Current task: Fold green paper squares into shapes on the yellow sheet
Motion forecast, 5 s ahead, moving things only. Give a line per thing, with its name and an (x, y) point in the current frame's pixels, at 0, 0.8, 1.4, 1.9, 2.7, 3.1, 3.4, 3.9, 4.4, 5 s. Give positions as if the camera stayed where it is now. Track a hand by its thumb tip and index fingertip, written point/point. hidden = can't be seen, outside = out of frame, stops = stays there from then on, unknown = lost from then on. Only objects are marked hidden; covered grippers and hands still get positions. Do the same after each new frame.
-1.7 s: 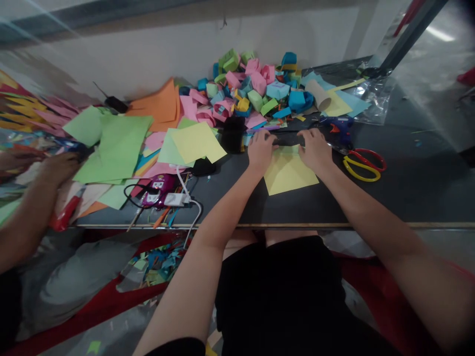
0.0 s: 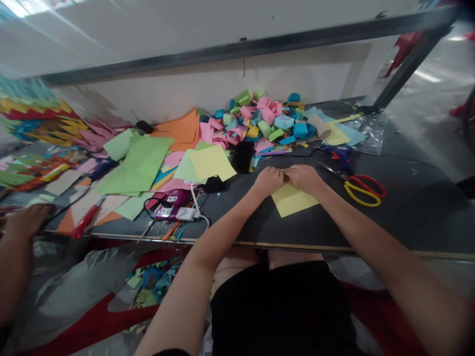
light green paper square: (286, 175) (287, 169) (285, 176) (279, 168) (285, 168) stops
left hand: (278, 175)/(279, 175) (282, 161)/(277, 166) (282, 170)/(283, 173) (281, 158)/(278, 170) (287, 171)/(287, 166) (282, 165)/(282, 167) (282, 165)/(282, 161) (277, 161)/(277, 161) (277, 161)/(277, 166) (281, 165)/(281, 166)
right hand: (286, 175)/(282, 176) (288, 166)/(291, 171) (284, 170)/(286, 175) (284, 170)/(284, 171) (286, 166)/(287, 164) (288, 165)/(288, 165) (286, 166)/(288, 168) (284, 171)/(286, 168) (287, 167)/(288, 169) (290, 167)/(290, 167)

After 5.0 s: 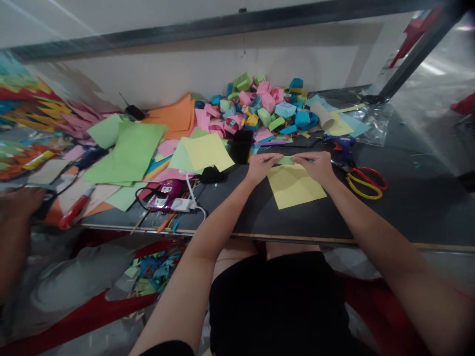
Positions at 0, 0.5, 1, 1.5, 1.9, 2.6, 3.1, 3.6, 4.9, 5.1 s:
left hand: (282, 155)/(281, 157) (279, 153)/(277, 158) (284, 158)/(283, 159) (288, 160)/(286, 162) (287, 160)/(284, 164) (282, 156)/(281, 160) (280, 154)/(277, 163) (281, 156)/(278, 165) (283, 165)/(284, 153) (278, 164)/(288, 157)
right hand: (291, 158)/(291, 158) (287, 160)/(289, 162) (288, 159)/(289, 161) (287, 161)/(285, 162) (289, 159)/(288, 159) (285, 164)/(285, 167) (287, 160)/(288, 164) (285, 166)/(287, 167) (291, 151)/(291, 165) (292, 154)/(291, 166)

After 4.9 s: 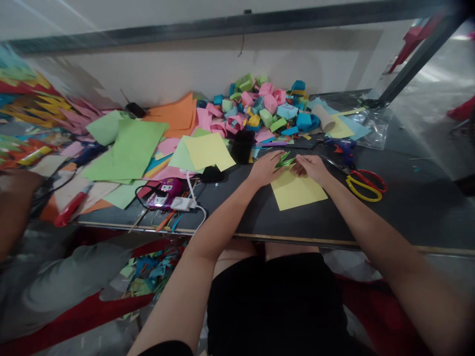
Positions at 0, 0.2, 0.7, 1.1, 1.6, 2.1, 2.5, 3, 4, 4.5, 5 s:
light green paper square: (286, 160) (289, 163) (288, 167) (289, 159) (291, 165) (293, 161) (291, 163) (292, 167) (294, 166) (287, 159) (293, 168)
left hand: (284, 166)/(286, 155) (279, 166)/(290, 159) (278, 165)/(297, 153) (283, 162)/(288, 150) (287, 164)/(288, 164) (282, 160)/(283, 160) (289, 167)/(289, 167) (289, 166)/(290, 167) (290, 166)/(291, 167) (279, 156)/(280, 156) (290, 167)/(291, 166)
right hand: (293, 153)/(293, 166) (294, 155)/(292, 167) (292, 161)/(293, 164) (294, 158)/(290, 156) (294, 162)/(294, 164) (305, 164)/(305, 165) (294, 166)/(295, 168) (295, 168)/(298, 169) (296, 166)/(298, 168) (305, 162)/(307, 162) (298, 169)/(301, 169)

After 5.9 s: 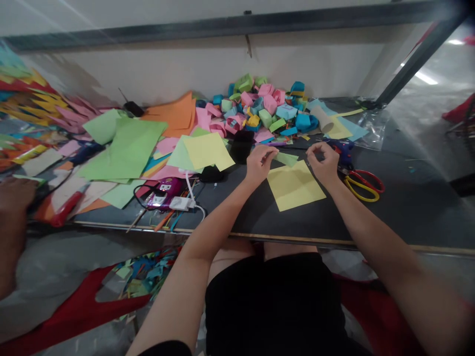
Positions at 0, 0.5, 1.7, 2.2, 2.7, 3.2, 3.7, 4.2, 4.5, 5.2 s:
light green paper square: (286, 158) (287, 164) (288, 160) (296, 154) (300, 154) (301, 154) (301, 156) (300, 152) (296, 155) (293, 152)
left hand: (277, 152)/(279, 153) (282, 154)/(287, 147) (280, 150)/(289, 164) (286, 156)/(279, 168) (290, 167)/(286, 152) (291, 168)/(286, 155) (292, 170)/(287, 155) (285, 157)/(288, 157) (282, 150)/(286, 160) (279, 147)/(281, 158)
right hand: (306, 154)/(308, 154) (290, 160)/(296, 166) (278, 176)/(288, 144) (299, 151)/(298, 158) (298, 151)/(303, 162) (295, 150)/(301, 156) (292, 153)/(300, 160) (295, 151)/(299, 159) (298, 151)/(301, 160) (304, 146)/(302, 161)

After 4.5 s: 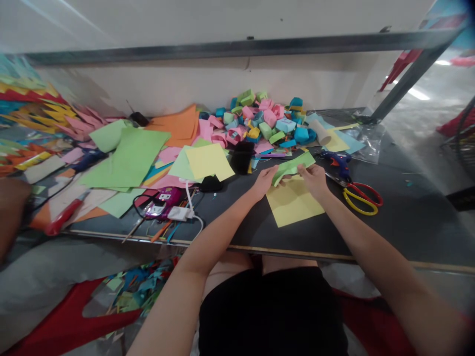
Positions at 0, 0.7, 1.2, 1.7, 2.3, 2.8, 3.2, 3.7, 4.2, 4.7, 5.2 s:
light green paper square: (294, 167) (292, 164) (293, 167) (289, 169) (296, 172) (294, 167) (282, 158) (296, 152) (290, 158) (284, 165) (283, 164)
left hand: (280, 162)/(285, 172) (278, 159)/(280, 170) (280, 162)/(281, 172) (282, 165)/(280, 168) (293, 184)/(284, 161) (276, 163)/(275, 168) (261, 154)/(259, 169) (275, 160)/(273, 168) (271, 158)/(255, 173) (272, 160)/(268, 167) (276, 164)/(272, 164)
right hand: (296, 164)/(300, 172) (302, 160)/(301, 173) (298, 164)/(296, 173) (290, 170)/(288, 173) (293, 166)/(295, 171) (298, 170)/(300, 168) (289, 169)/(294, 179) (310, 155)/(307, 161) (302, 158)/(303, 166) (301, 162)/(302, 171) (309, 158)/(298, 154)

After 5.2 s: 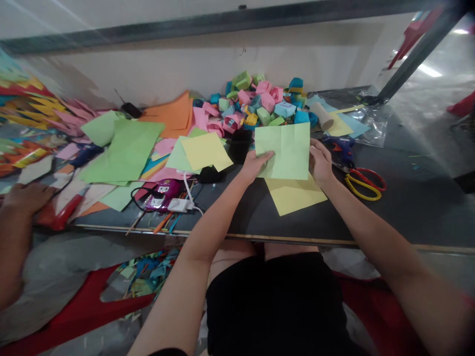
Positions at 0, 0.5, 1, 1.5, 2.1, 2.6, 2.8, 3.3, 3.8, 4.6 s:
light green paper square: (283, 151) (284, 159) (283, 164) (279, 175) (285, 161) (287, 161) (285, 159) stops
left hand: (276, 151)/(271, 152) (278, 157)/(275, 157) (279, 166)/(274, 167) (277, 175)/(273, 155) (274, 167)/(272, 167) (272, 162)/(268, 168) (269, 166)/(264, 171) (280, 171)/(285, 165) (280, 170)/(276, 158) (280, 151)/(278, 148)
right hand: (310, 143)/(298, 140) (297, 158)/(285, 156) (292, 166)/(289, 167) (300, 182)/(281, 182) (290, 164)/(299, 167) (293, 168)/(297, 166) (294, 164)/(296, 163) (291, 164)/(283, 155) (285, 172)/(280, 159) (292, 152)/(292, 160)

